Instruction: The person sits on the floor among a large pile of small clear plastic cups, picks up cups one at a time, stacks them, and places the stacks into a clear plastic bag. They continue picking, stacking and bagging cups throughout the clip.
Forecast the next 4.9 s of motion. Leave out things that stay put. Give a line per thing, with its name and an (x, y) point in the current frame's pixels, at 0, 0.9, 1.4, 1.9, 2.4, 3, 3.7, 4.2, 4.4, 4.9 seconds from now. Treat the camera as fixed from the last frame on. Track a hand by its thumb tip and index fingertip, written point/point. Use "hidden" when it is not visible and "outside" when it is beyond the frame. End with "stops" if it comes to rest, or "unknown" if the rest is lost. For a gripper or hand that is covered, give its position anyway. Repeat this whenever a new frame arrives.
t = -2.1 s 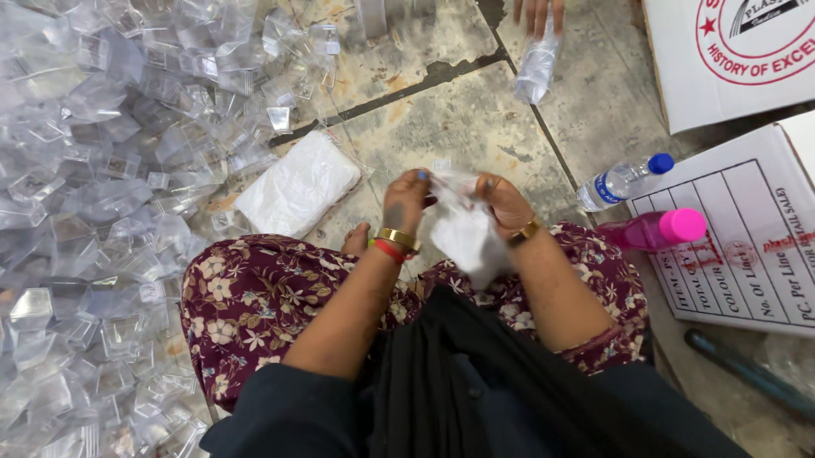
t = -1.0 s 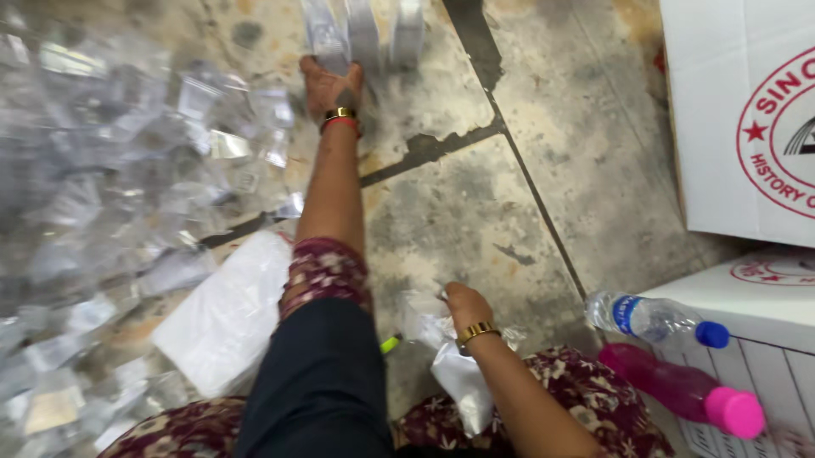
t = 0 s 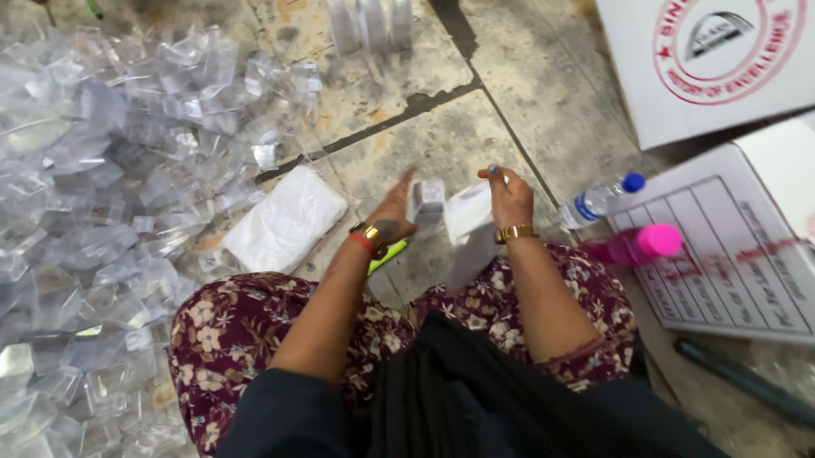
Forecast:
bunch of thin plastic bags: (470, 226) (461, 273) (471, 271) (447, 250) (495, 204) (466, 242) (455, 236) (452, 265) (449, 263) (453, 269)
stack of clear plastic cups: (428, 201) (427, 192) (427, 192) (427, 218) (489, 147) (544, 15) (544, 15) hidden hidden hidden
stack of clear plastic cups: (372, 25) (372, 25) (372, 25) (372, 25) (372, 25) (364, 18) (389, 113) (413, 206) stops
left hand: (428, 219)/(417, 163) (452, 218)/(453, 213) (401, 188)/(408, 193) (417, 219)/(413, 220) (481, 203)/(472, 207) (365, 29)/outside (410, 210)/(412, 186) (433, 218)/(430, 216) (431, 219)/(423, 220) (368, 195)/(378, 192)
right hand: (490, 171)/(483, 177) (482, 207)/(474, 209) (461, 214)/(457, 217) (443, 213)/(445, 213) (529, 172)/(527, 167) (482, 197)/(474, 199) (463, 180)/(460, 188) (449, 206)/(447, 205) (443, 207)/(441, 205) (456, 206)/(458, 227)

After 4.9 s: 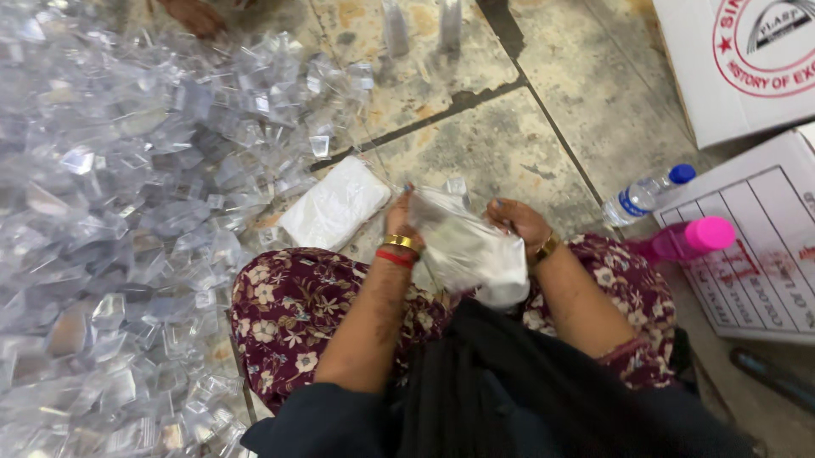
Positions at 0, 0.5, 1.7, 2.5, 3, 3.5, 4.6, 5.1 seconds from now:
bunch of thin plastic bags: (490, 261) (482, 276) (476, 281) (469, 290) (489, 289) (493, 297) (488, 239) (481, 284)
left hand: (412, 186)/(422, 184) (449, 214)/(453, 218) (442, 209)/(455, 207) (430, 222)/(436, 223) (456, 230)/(459, 220) (421, 206)/(425, 213) (436, 189)/(433, 180) (457, 99)/(432, 74)
right hand: (496, 198)/(498, 219) (471, 220)/(470, 211) (476, 222)/(472, 215) (473, 229)/(469, 223) (470, 229)/(472, 224) (483, 234)/(476, 244) (480, 196)/(479, 197) (476, 234)/(475, 234)

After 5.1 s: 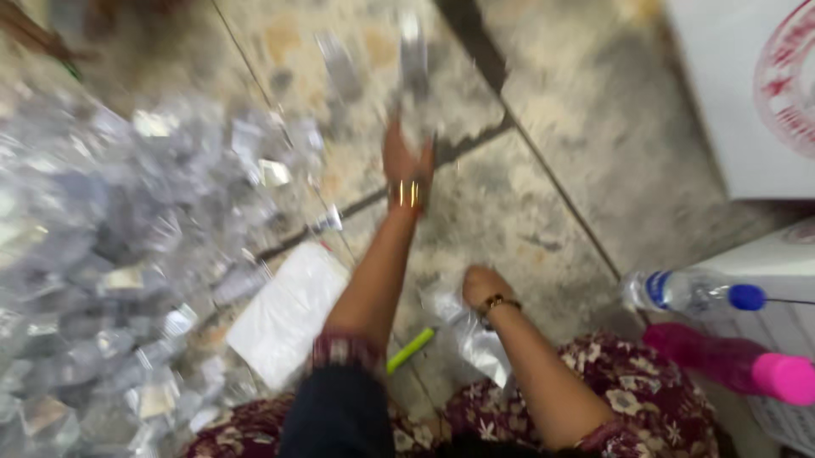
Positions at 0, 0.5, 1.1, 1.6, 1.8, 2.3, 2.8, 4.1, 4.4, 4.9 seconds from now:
bunch of thin plastic bags: (479, 343) (484, 379) (480, 342) (496, 318) (516, 361) (491, 447) (479, 431) (489, 329) (563, 306) (521, 344)
stack of clear plastic cups: (444, 305) (444, 305) (444, 305) (448, 290) (448, 300) (448, 300) (448, 300) (466, 296) (548, 203) outside
stack of clear plastic cups: (411, 53) (417, 70) (403, 205) (444, 270) (449, 289) (449, 289) (449, 289) hidden hidden hidden
left hand: (431, 138)/(396, 109) (428, 73)/(405, 63) (420, 233)/(388, 193) (443, 292)/(416, 236) (509, 364)/(484, 306) (468, 414)/(454, 385) (460, 388)/(450, 376) (463, 289)/(445, 253) (525, 198)/(505, 185) (341, 22)/outside
right hand: (467, 284)/(466, 282) (466, 306)/(467, 306) (462, 277)/(462, 275) (495, 251)/(500, 249) (525, 298)/(523, 291) (493, 354)/(486, 343) (478, 353)/(473, 339) (481, 275)/(480, 262) (571, 240)/(575, 236) (493, 287)/(498, 282)

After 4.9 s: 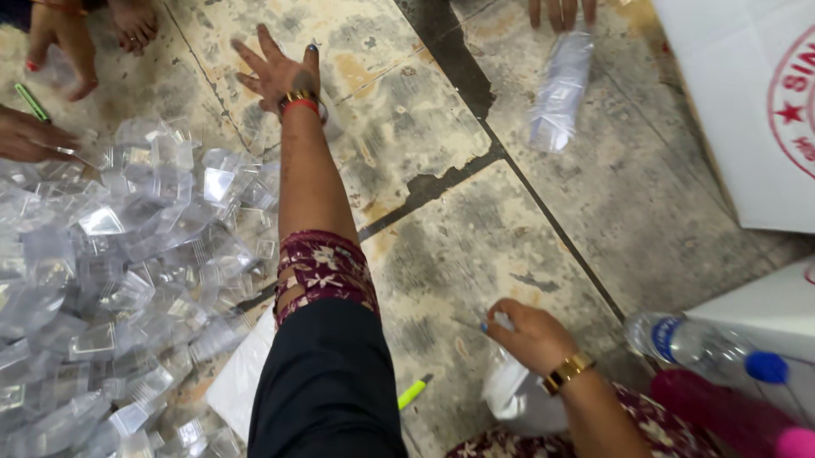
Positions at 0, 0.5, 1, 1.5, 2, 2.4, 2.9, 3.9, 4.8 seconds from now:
bunch of thin plastic bags: (520, 392) (523, 393) (508, 330) (484, 441) outside outside (471, 362) (495, 369) outside
stack of clear plastic cups: (318, 112) (326, 113) (418, 281) (419, 301) (419, 301) (419, 301) (419, 301) (457, 323) (439, 457)
left hand: (316, 52)/(258, 25) (329, 89)/(315, 63) (422, 276)/(418, 253) (478, 400)/(453, 361) outside (386, 437)/(398, 438) (408, 290)/(410, 291) (457, 355)/(438, 305) outside
right hand: (488, 328)/(494, 321) (482, 335)/(491, 328) (473, 288)/(485, 280) (482, 375)/(474, 363) outside outside (452, 307)/(450, 307) (476, 297)/(491, 288) outside

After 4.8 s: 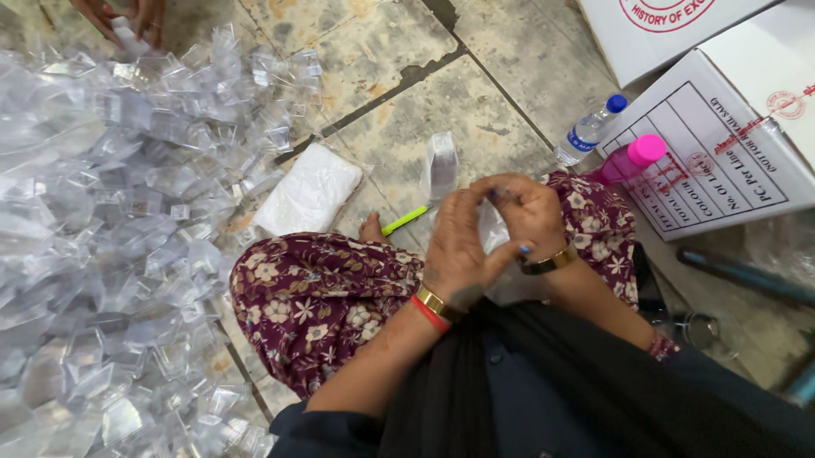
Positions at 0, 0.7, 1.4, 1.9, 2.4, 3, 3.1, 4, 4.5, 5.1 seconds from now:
bunch of thin plastic bags: (499, 248) (468, 265) (485, 227) (468, 198) (523, 75) (506, 128) (478, 146) (462, 193) (454, 223) (408, 222)
stack of clear plastic cups: (441, 167) (441, 167) (441, 167) (439, 176) (479, 106) (505, 28) (505, 28) (505, 28) (505, 28) hidden
left hand: (512, 242)/(477, 189) (456, 211)/(452, 199) (410, 168)/(420, 165) (425, 202)/(417, 174) (473, 164)/(463, 152) (491, 220)/(487, 216) (467, 223)/(466, 222) (488, 200)/(481, 198) (446, 195)/(432, 184) (275, 165)/(264, 162)
right hand: (492, 190)/(484, 190) (479, 199)/(475, 194) (463, 192)/(460, 190) (446, 189)/(450, 185) (518, 114)/(513, 107) (481, 120)/(472, 126) (476, 127)/(468, 128) (510, 167)/(513, 151) (484, 186)/(474, 179) (435, 247)/(434, 235)

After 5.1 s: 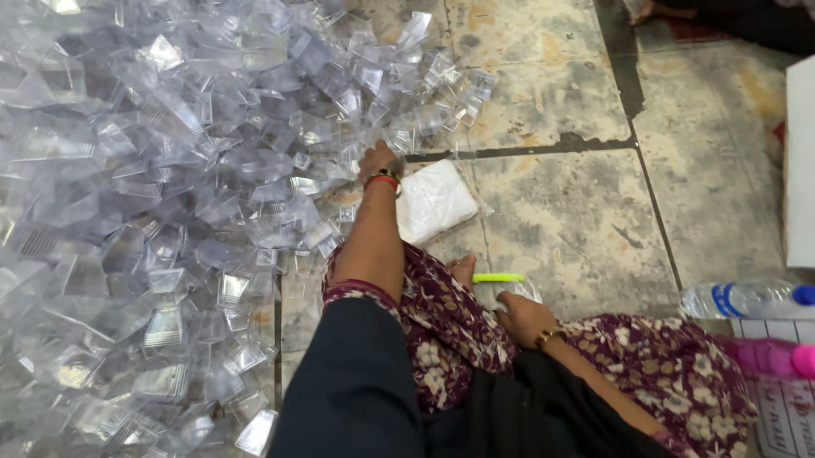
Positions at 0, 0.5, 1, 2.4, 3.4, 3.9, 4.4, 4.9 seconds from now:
clear plastic cup: hidden hidden hidden hidden hidden (570, 239) (551, 238) (554, 237)
left hand: (393, 158)/(384, 150) (413, 170)/(405, 150) (579, 262)/(590, 246) (304, 287)/(256, 269) (322, 162)/(308, 163) (565, 229)/(580, 226) (534, 231)/(538, 235) (535, 231)/(537, 233)
right hand: (498, 313)/(501, 301) (503, 288)/(508, 257) (545, 241)/(545, 235) (492, 284)/(480, 289) (506, 325)/(508, 284) (569, 241)/(579, 212) (546, 241)/(544, 220) (549, 246)/(549, 223)

